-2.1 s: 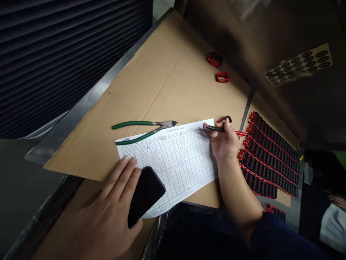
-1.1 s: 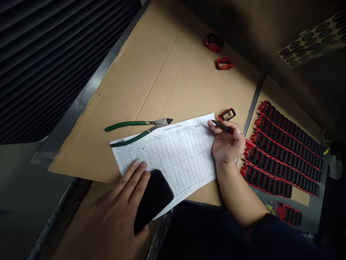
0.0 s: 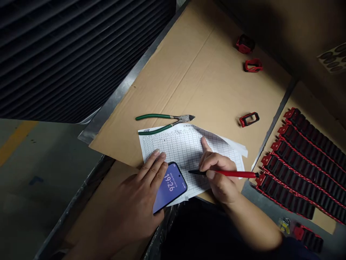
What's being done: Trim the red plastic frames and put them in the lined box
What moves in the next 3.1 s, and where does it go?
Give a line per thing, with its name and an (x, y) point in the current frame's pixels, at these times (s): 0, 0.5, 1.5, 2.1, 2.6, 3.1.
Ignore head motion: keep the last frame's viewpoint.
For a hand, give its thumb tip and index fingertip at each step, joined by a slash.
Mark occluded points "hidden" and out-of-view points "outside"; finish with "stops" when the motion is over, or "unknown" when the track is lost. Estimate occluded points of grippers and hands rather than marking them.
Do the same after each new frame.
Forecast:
red and black pen: (224, 173) (239, 131) (187, 156) (190, 154) (217, 139) (220, 145)
black smartphone: (167, 188) (167, 188) (162, 192) (161, 191) (164, 187) (146, 188)
left hand: (160, 198)/(169, 162) (161, 197)/(170, 162) (163, 203)/(165, 166) (162, 202)/(164, 166) (159, 198)/(156, 164) (153, 195)/(117, 169)
right hand: (209, 171)/(204, 175) (227, 125)/(223, 126) (169, 147)/(172, 151) (172, 145)/(175, 149) (211, 128)/(205, 126) (211, 133)/(206, 130)

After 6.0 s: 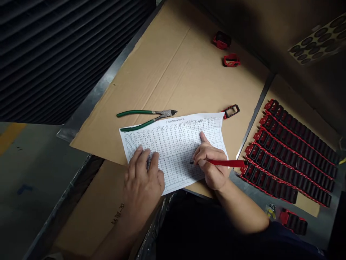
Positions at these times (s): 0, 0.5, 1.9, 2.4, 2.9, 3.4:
red and black pen: (217, 163) (200, 169) (168, 151) (168, 150) (203, 135) (226, 126)
white printed paper form: (174, 151) (176, 156) (168, 156) (169, 155) (170, 155) (170, 153)
right hand: (199, 162)/(197, 172) (179, 169)/(181, 180) (150, 142)/(152, 147) (150, 141)/(151, 147) (187, 126)/(189, 131) (220, 114)/(215, 116)

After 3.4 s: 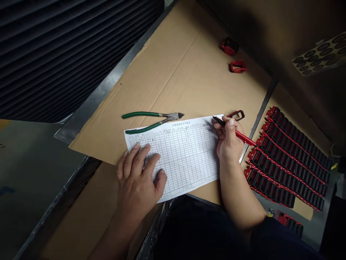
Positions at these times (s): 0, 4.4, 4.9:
right hand: (229, 119)/(223, 121) (228, 126)/(221, 123) (226, 127)/(219, 124)

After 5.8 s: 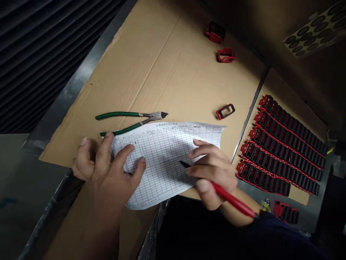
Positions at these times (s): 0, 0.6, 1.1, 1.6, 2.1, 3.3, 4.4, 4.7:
red and black pen: (217, 189) (205, 177) (212, 170) (211, 171) (200, 189) (197, 172) (227, 139) (163, 168)
white printed paper form: (165, 160) (166, 161) (164, 163) (163, 162) (169, 163) (171, 163) stops
left hand: (140, 159)/(137, 147) (142, 158)/(132, 142) (141, 158)/(132, 142) (141, 159)/(132, 142) (142, 158)/(132, 142) (141, 156)/(133, 143) (141, 158)/(134, 141) (143, 158)/(131, 141)
right hand: (197, 181)/(185, 177) (184, 181)/(187, 192) (187, 172)/(191, 180) (186, 171)/(193, 180) (176, 187)/(184, 195) (168, 172)/(173, 187) (219, 128)/(209, 141) (138, 164)/(143, 165)

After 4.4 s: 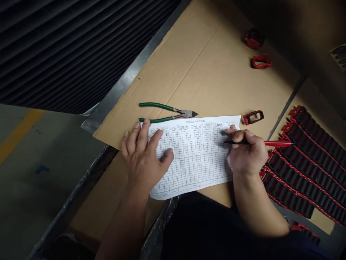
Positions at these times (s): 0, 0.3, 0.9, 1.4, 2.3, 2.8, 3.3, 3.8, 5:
red and black pen: (258, 143) (196, 159) (189, 155) (189, 155) (262, 128) (265, 130) (263, 135) (262, 134) (232, 179)
left hand: (167, 149)/(165, 132) (170, 149)/(163, 132) (162, 146)/(158, 130) (162, 146)/(159, 130) (166, 146)/(161, 129) (165, 144)/(161, 129) (181, 168)/(181, 161) (183, 165)/(187, 154) (185, 162)/(188, 152)
right hand: (250, 132)/(238, 142) (174, 153)/(178, 154) (170, 146)/(174, 149) (171, 145)/(175, 148) (277, 116)/(259, 115) (282, 125)/(263, 122) (276, 129)/(256, 125) (274, 128)/(255, 126) (213, 179)/(212, 186)

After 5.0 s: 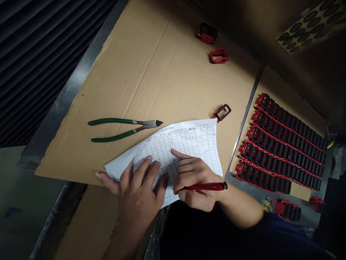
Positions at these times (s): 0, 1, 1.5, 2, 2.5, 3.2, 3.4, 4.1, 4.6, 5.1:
red and black pen: (202, 187) (169, 163) (156, 177) (156, 176) (171, 162) (186, 130) (144, 125) (157, 125) (218, 146) (218, 170)
white printed paper form: (170, 162) (166, 170) (161, 171) (160, 172) (158, 172) (158, 170) (162, 167) stops
green-handled cutting pliers: (134, 127) (134, 127) (134, 127) (134, 127) (134, 127) (134, 127) (130, 126) (135, 133) (147, 127) (147, 127)
left hand: (161, 175)/(160, 164) (147, 166)/(129, 151) (137, 166)/(123, 151) (138, 166)/(123, 150) (138, 167)/(123, 149) (143, 166)/(125, 147) (144, 165)/(125, 147) (145, 160)/(114, 140) (145, 162)/(114, 140) (139, 163)/(127, 145)
right hand: (182, 193)/(182, 200) (144, 167)/(145, 166) (136, 168)/(136, 173) (135, 166)/(136, 172) (152, 155)/(152, 159) (162, 135)/(162, 122) (131, 145)/(125, 122) (135, 144)/(136, 135) (192, 133)/(186, 128) (204, 160)/(197, 162)

